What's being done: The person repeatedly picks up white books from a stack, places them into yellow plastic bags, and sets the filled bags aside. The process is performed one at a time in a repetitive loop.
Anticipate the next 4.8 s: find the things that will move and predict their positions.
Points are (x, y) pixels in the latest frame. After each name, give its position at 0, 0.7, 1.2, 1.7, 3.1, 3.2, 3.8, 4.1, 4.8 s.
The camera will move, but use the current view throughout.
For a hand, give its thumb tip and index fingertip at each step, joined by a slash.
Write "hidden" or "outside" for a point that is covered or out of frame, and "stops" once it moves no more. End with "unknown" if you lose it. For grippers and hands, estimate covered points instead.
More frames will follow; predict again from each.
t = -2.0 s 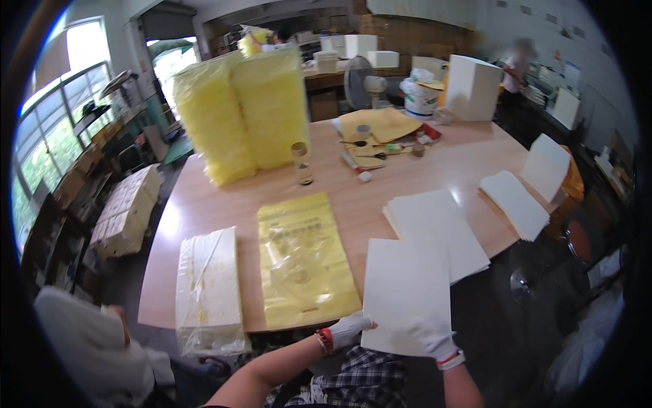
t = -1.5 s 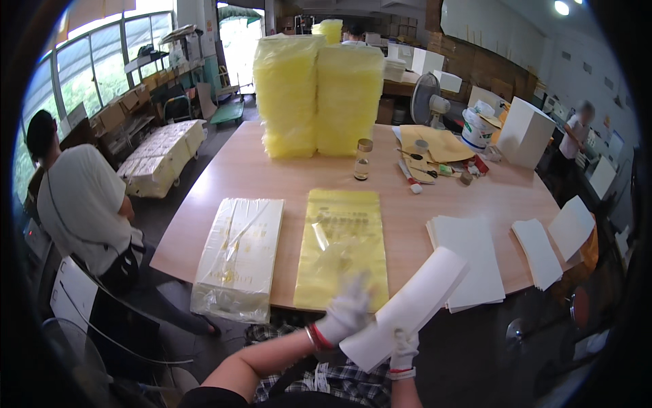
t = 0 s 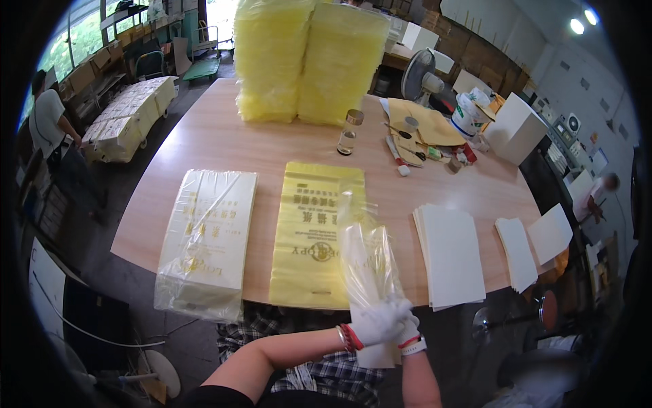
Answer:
white paper booklet: (371, 296) (323, 321) (315, 328) (321, 288) (208, 224) stops
translucent yellow printed plastic bag: (367, 255) (338, 251) (314, 333) (320, 295) (205, 236) stops
translucent yellow printed plastic bag: (315, 233) (315, 233) (315, 233) (315, 233) (315, 233) (315, 233) (329, 233) (322, 229) (318, 234)
left hand: (398, 318)/(402, 305) (286, 291)/(286, 291) (265, 386)/(265, 379) (275, 343)/(277, 343) (315, 289)/(318, 285) (313, 287)/(313, 285) (312, 242)/(310, 238) (331, 249)/(339, 237) (344, 319)/(356, 311)
right hand: (377, 316)/(384, 299) (366, 317)/(383, 290) (349, 398)/(349, 377) (374, 353)/(374, 342) (329, 332)/(324, 331) (330, 325)/(325, 324) (354, 289)/(360, 289) (315, 270)/(324, 255) (434, 297)/(450, 282)

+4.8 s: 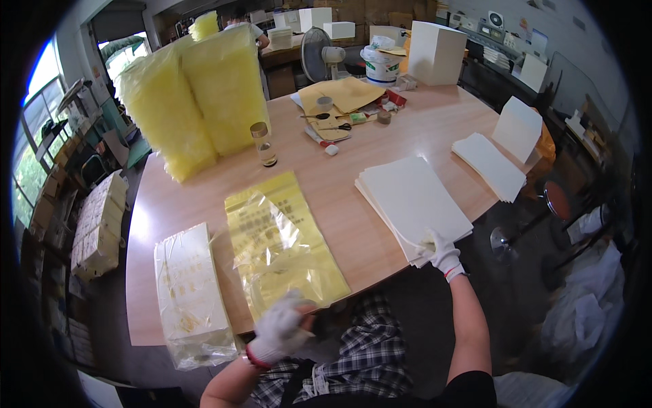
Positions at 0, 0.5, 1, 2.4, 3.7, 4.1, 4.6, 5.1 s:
white paper booklet: (418, 206) (382, 281) (357, 284) (307, 327) (188, 289) stops
translucent yellow printed plastic bag: (283, 248) (283, 248) (283, 248) (308, 311) (193, 301) stops
left hand: (309, 319)/(311, 308) (354, 315)/(357, 302) (333, 330)/(331, 308) (280, 365)/(275, 360) (168, 341)/(172, 342) (236, 375)/(237, 374) (296, 296)/(295, 295) (261, 262)/(263, 263)
right hand: (417, 252)/(428, 229) (404, 304)/(404, 296) (366, 312)/(366, 310) (366, 344)/(365, 316) (236, 333)/(237, 335) (284, 343)/(284, 344) (343, 332)/(340, 331) (311, 296)/(321, 291)

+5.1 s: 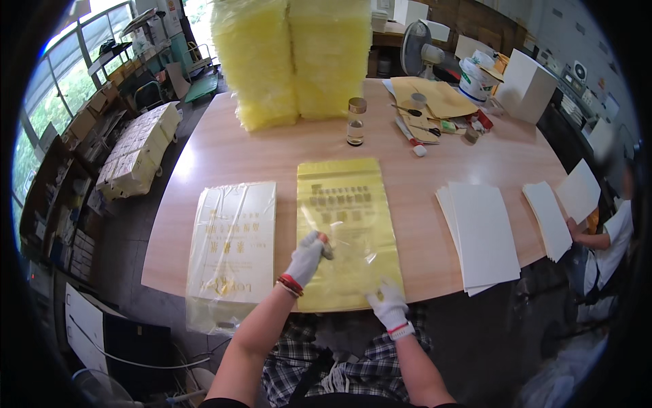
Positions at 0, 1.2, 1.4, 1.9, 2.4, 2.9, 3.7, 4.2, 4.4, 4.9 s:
white paper booklet: (483, 234) (488, 233) (463, 281) (421, 296) (385, 311) (343, 310) (350, 329) (345, 324) (347, 282) (266, 241)
translucent yellow printed plastic bag: (346, 237) (344, 235) (344, 235) (344, 235) (349, 236) (342, 233) (351, 267) (347, 324) (347, 291) (267, 257)
left hand: (328, 244)/(330, 245) (402, 327)/(407, 320) (417, 309)/(428, 309) (398, 349)/(399, 326) (355, 267)/(352, 252) (344, 308)/(350, 301) (300, 327)/(299, 329) (306, 383)/(311, 374) (295, 361)/(300, 359) (218, 334)/(222, 339)
right hand: (365, 292)/(374, 289) (475, 270)/(476, 264) (425, 317)/(424, 312) (405, 319)/(405, 310) (407, 341)/(410, 329) (384, 291)/(394, 273) (396, 342)/(406, 312) (378, 394)/(382, 390) (397, 370)/(393, 357) (322, 306)/(319, 293)

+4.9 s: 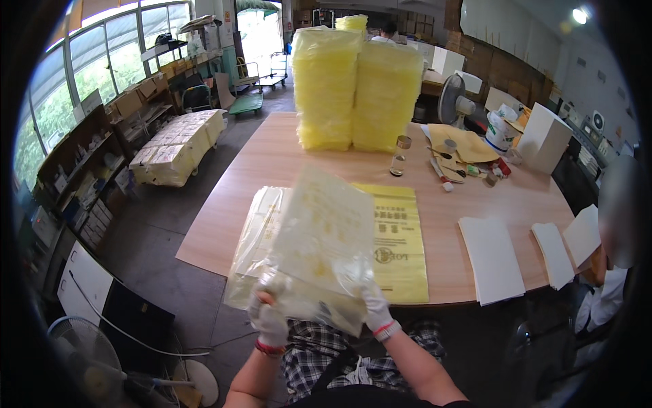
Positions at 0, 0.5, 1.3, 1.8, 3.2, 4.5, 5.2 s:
white paper booklet: (324, 233) (285, 237) (280, 231) stops
translucent yellow printed plastic bag: (320, 248) (282, 249) (277, 244) stops
white paper booklet: (491, 259) (491, 259) (491, 259) (491, 259) (491, 259) (448, 306) (421, 308)
left hand: (269, 302)/(273, 306) (218, 304)/(218, 301) (235, 271)/(223, 264) (368, 299)/(367, 291) (402, 254)/(403, 235) (429, 333)/(425, 313) (425, 285)/(426, 273)
right hand: (358, 298)/(357, 286) (335, 290)/(333, 288) (296, 277)/(317, 259) (361, 330)/(359, 326) (386, 292)/(387, 282) (458, 319)/(445, 316) (433, 325)/(435, 314)

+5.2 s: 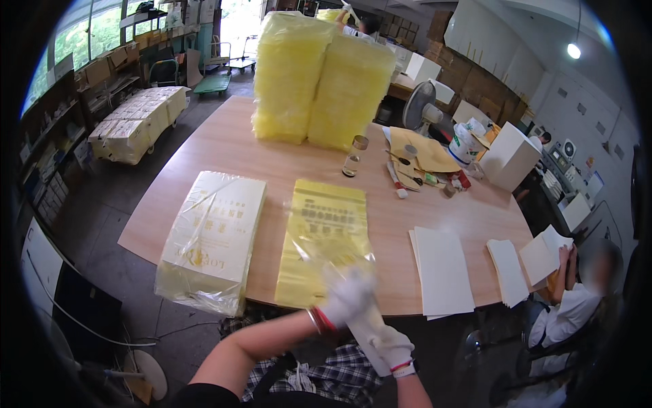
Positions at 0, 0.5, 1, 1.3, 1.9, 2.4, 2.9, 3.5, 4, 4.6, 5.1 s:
white paper booklet: (365, 318) (323, 303) (317, 325) (317, 324) (333, 287) (217, 226) stops
translucent yellow printed plastic bag: (331, 250) (329, 245) (326, 279) (316, 330) (330, 298) (212, 239) stops
translucent yellow printed plastic bag: hidden hidden (332, 221) (332, 221) (332, 221) (332, 221) (332, 221) (339, 236) (326, 238) (325, 242) (328, 245)
left hand: (368, 298)/(371, 285) (314, 298)/(321, 286) (276, 336)/(270, 329) (269, 385)/(272, 366) (287, 332)/(287, 335) (165, 267)/(166, 265) (293, 325)/(296, 319) (321, 290)/(321, 284) (337, 274)/(331, 277) (346, 286)/(344, 283) (346, 291)/(344, 292)
right hand: (376, 338)/(379, 326) (364, 294)/(377, 277) (356, 347)/(373, 321) (346, 398)/(352, 378) (356, 333)/(350, 326) (232, 298)/(230, 299) (317, 336)/(314, 335) (330, 295)/(327, 294) (349, 291)/(350, 292) (358, 287)/(355, 288) (360, 292)/(356, 292)

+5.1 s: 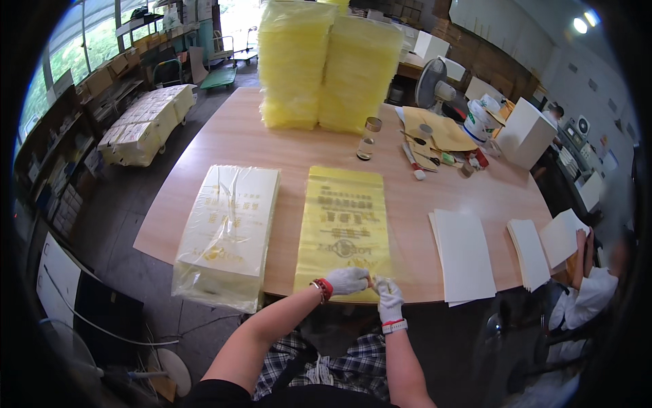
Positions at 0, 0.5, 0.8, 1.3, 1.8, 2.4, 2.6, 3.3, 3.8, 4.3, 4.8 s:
white paper booklet: (464, 256) (464, 256) (464, 256) (464, 256) (467, 254) (415, 304) (418, 302) (369, 297) (342, 312) (340, 317) (342, 285)
translucent yellow printed plastic bag: (344, 233) (344, 235) (351, 232) (345, 236) (345, 236) (345, 236) (345, 236) (352, 250) (352, 256) (336, 324) (340, 290)
left hand: (365, 280)/(363, 280) (354, 249)/(357, 241) (372, 256)/(377, 238) (359, 304)/(372, 293) (405, 341)/(407, 338) (390, 344)/(391, 319) (388, 343)/(400, 321) (386, 317)/(393, 298) (303, 295)/(301, 288) (292, 381)/(300, 367) (300, 332)/(303, 332)
right hand: (380, 280)/(376, 280) (368, 282)/(379, 274) (345, 277)/(349, 266) (439, 302)/(457, 282) (449, 294)/(457, 288) (420, 323)/(412, 316) (406, 319)/(407, 309) (385, 317)/(401, 305) (385, 312)/(397, 286) (360, 394)/(362, 377) (390, 335)/(387, 330)

